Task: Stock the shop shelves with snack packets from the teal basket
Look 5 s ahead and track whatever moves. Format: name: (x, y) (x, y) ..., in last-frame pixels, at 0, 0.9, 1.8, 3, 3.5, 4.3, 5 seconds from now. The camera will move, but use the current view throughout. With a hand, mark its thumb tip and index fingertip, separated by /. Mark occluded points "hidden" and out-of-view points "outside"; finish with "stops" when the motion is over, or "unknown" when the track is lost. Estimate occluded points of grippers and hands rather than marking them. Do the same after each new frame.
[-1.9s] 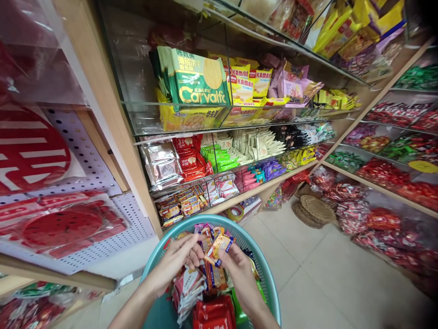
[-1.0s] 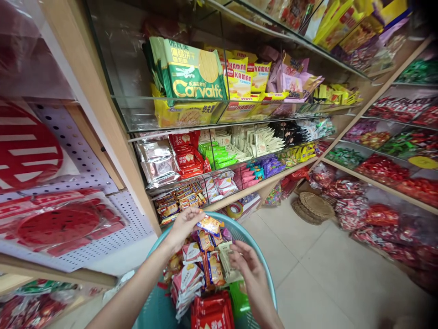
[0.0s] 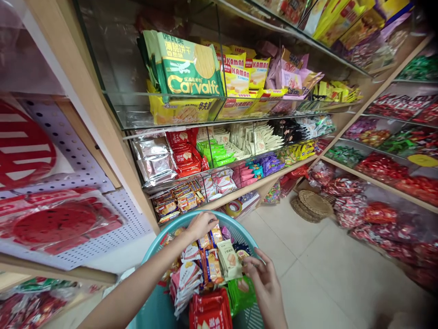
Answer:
left hand: (220, 222)/(219, 225) (192, 261)/(195, 241) (190, 272)/(188, 248) (201, 242)/(197, 228) (202, 240)/(199, 226) (197, 251)/(193, 232) (189, 273)/(187, 245)
right hand: (252, 262)/(256, 251) (250, 268)/(254, 257) (247, 269)/(249, 258) (244, 271)/(245, 261) (224, 273)/(220, 259) (209, 280)/(200, 271) (214, 279)/(207, 271)

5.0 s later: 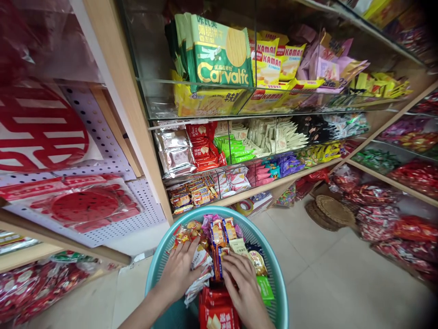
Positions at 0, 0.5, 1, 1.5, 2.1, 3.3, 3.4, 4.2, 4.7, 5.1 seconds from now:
left hand: (201, 265)/(199, 237) (201, 273)/(202, 244) (200, 281)/(206, 247) (196, 248)/(205, 224) (202, 252)/(208, 229) (194, 257)/(199, 241) (193, 261)/(197, 244) (190, 264)/(194, 250) (187, 262)/(192, 243) (186, 262)/(192, 244)
right hand: (226, 274)/(219, 265) (227, 274)/(220, 265) (227, 274)/(221, 266) (228, 274)/(221, 266) (227, 274)/(221, 266) (238, 183)/(233, 179) (232, 182)/(225, 177) (222, 181)/(217, 177) stops

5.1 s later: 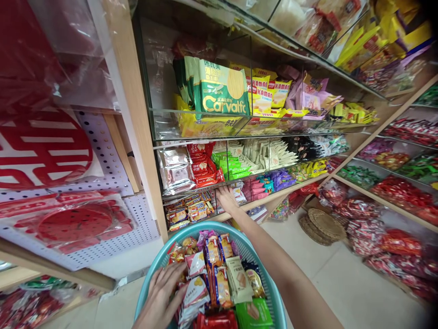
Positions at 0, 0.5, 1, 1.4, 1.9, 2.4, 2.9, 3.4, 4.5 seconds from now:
white and pink snack packet: hidden hidden (233, 199) (196, 263) stops
white and pink snack packet: hidden hidden hidden hidden hidden hidden hidden (232, 197) (217, 226)
left hand: (182, 286)/(189, 265) (183, 288)/(189, 266) (177, 276)/(182, 257) (188, 263)/(186, 248) (198, 261)/(192, 266) (189, 259)/(188, 261) (184, 265)/(184, 260) (188, 284)/(189, 275) (179, 277)/(181, 268)
right hand: (219, 197)/(215, 192) (220, 194)/(219, 190) (231, 207)/(228, 202) (198, 269)/(199, 260) (197, 279)/(187, 245) (195, 282)/(188, 252) (231, 194)/(230, 188) (233, 194)/(231, 188) (216, 228)/(217, 224)

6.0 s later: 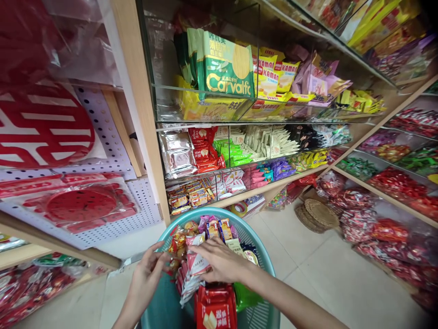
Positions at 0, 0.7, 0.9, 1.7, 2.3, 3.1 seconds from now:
left hand: (168, 253)/(164, 244) (178, 259)/(177, 252) (179, 261)/(179, 253) (194, 249)/(203, 236) stops
right hand: (199, 282)/(188, 249) (198, 284)/(185, 258) (199, 284)/(186, 258) (195, 306)/(189, 264) unknown

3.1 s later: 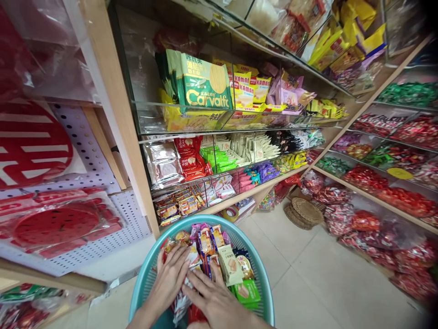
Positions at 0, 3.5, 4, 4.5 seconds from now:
teal plastic basket: (202, 288) (411, 202) outside hidden
left hand: (187, 263)/(193, 247) (293, 172)/(287, 170) unknown

